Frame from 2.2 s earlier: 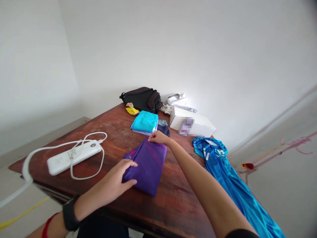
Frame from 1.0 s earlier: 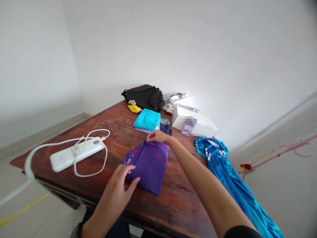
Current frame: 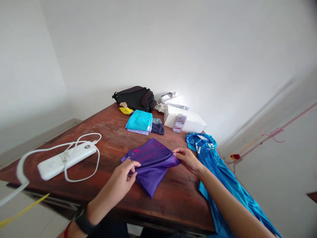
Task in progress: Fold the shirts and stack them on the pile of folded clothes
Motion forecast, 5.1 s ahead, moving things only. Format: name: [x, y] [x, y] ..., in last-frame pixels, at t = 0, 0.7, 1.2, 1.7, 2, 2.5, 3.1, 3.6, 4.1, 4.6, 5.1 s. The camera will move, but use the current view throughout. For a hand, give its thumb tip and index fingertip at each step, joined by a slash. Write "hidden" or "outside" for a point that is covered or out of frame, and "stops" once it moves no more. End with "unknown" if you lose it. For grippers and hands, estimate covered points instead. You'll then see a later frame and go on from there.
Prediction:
purple shirt: [151, 165] [175, 187] [175, 190] [183, 217] [176, 208] [176, 208] [175, 209] [167, 166] [166, 164] [164, 166] [167, 166]
left hand: [134, 171]/[141, 167] [150, 200]/[159, 192] [158, 229]/[154, 230] unknown
right hand: [173, 155]/[172, 155] [217, 198]/[218, 196] [221, 193]/[215, 188] [226, 202]/[220, 201] [192, 177]/[189, 178] [192, 178]/[188, 178] [190, 184]/[189, 185] [181, 154]/[180, 152] [170, 174]/[170, 159] [176, 166]/[176, 155] [172, 169]/[172, 157]

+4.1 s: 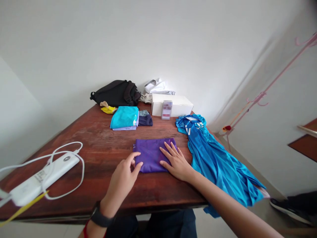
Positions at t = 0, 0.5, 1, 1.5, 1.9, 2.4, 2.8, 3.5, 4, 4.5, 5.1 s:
purple shirt: [155, 155] [153, 158] [154, 157] [154, 157] [154, 157] [156, 160] [154, 157] [139, 157] [128, 133] [123, 114] [125, 116]
left hand: [140, 162]/[139, 155] [137, 171]/[139, 165] [160, 166]/[161, 151] [155, 176]/[159, 159] [133, 171]/[133, 157] [136, 161]/[136, 153] [140, 156]/[141, 147] [128, 139]/[129, 137] [108, 124]/[119, 128] [114, 123]/[113, 120] [122, 123]/[122, 119]
right hand: [161, 163]/[160, 149] [166, 154]/[165, 143] [163, 157]/[162, 146] [163, 179]/[163, 150] [156, 164]/[151, 153] [144, 152]/[141, 143] [142, 151]/[124, 141] [133, 140]/[128, 139] [125, 114]/[124, 113] [127, 100]/[127, 101] [132, 109]/[134, 104]

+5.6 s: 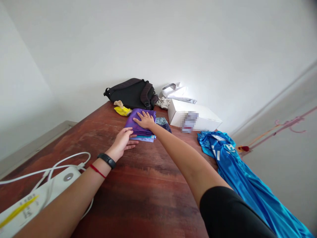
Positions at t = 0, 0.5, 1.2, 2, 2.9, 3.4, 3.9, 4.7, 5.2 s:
left hand: [133, 132]/[134, 128] [148, 143]/[150, 140] [153, 152]/[155, 148] [149, 150]/[151, 149] [152, 151]/[152, 150] [151, 151]/[152, 149] [156, 155]/[155, 155] [159, 147]/[158, 145] [160, 147]/[157, 146]
right hand: [132, 118]/[138, 112] [143, 115]/[144, 111] [202, 161]/[198, 168] [202, 166]/[199, 173] [203, 168]/[198, 172] [203, 170]/[199, 174] [202, 170]/[198, 174] [203, 171]/[200, 176] [214, 161]/[208, 159]

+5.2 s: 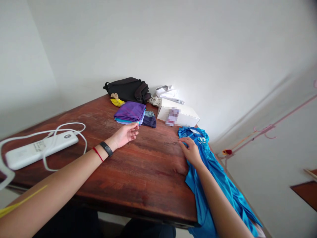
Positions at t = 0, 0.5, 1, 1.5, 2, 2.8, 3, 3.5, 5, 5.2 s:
blue Yantai marathon shirt: [208, 161] [211, 163] [192, 157] [177, 170] [177, 170] [177, 170] [177, 170] [177, 170] [183, 162] [181, 164]
left hand: [138, 125]/[137, 125] [140, 126]/[137, 127] [142, 129]/[142, 130] [141, 128]/[141, 129] [145, 131]/[142, 133] [147, 138]/[140, 139] [148, 135]/[148, 136] [148, 136]/[146, 138] [150, 146]/[148, 150] [150, 147]/[148, 150]
right hand: [180, 142]/[178, 142] [191, 148]/[191, 143] [181, 149]/[178, 147] [177, 163]/[167, 160] [177, 165]/[168, 163] [178, 166]/[170, 166] [177, 166]/[170, 166] [178, 166]/[169, 165] [205, 135]/[206, 138] [193, 137]/[195, 136]

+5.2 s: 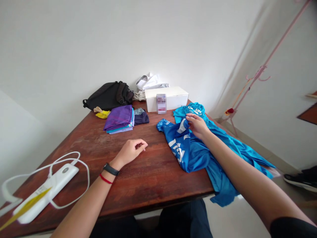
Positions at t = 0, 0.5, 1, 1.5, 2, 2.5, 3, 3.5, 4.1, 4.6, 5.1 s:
blue Yantai marathon shirt: [185, 145] [181, 158] [181, 158] [181, 158] [181, 158] [182, 157] [186, 144] [170, 171] [175, 175] [176, 166] [174, 165]
left hand: [147, 145]/[147, 149] [153, 152]/[154, 142] [150, 152]/[154, 145] [149, 152]/[152, 149] [149, 151]/[152, 150] [150, 151]/[152, 149] [151, 152]/[152, 151] [156, 158]/[155, 153] [158, 166]/[154, 154] [157, 163]/[160, 161] [146, 144]/[148, 148]
right hand: [185, 116]/[187, 115] [192, 165]/[181, 160] [179, 152]/[166, 146] [172, 132]/[171, 131] [169, 142]/[165, 136] [170, 128]/[173, 130] [197, 115]/[200, 118] outside/[126, 237] [163, 138]/[157, 140] [180, 83]/[180, 84] [204, 77]/[204, 79]

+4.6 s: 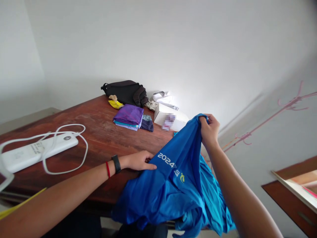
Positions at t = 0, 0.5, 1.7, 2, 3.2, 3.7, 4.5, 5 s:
blue Yantai marathon shirt: [169, 180] [166, 179] [158, 185] [158, 184] [179, 178] [156, 200] [142, 181] [142, 177]
left hand: [158, 169]/[158, 169] [156, 149]/[153, 154] [152, 144]/[161, 139] [154, 144]/[161, 139] [148, 134]/[147, 137] unknown
right hand: [201, 117]/[199, 117] [217, 121]/[216, 123] [148, 158]/[156, 158] [155, 153]/[161, 157] [207, 142]/[207, 146] [278, 217]/[267, 203] [171, 141]/[171, 143] [164, 142]/[165, 137]

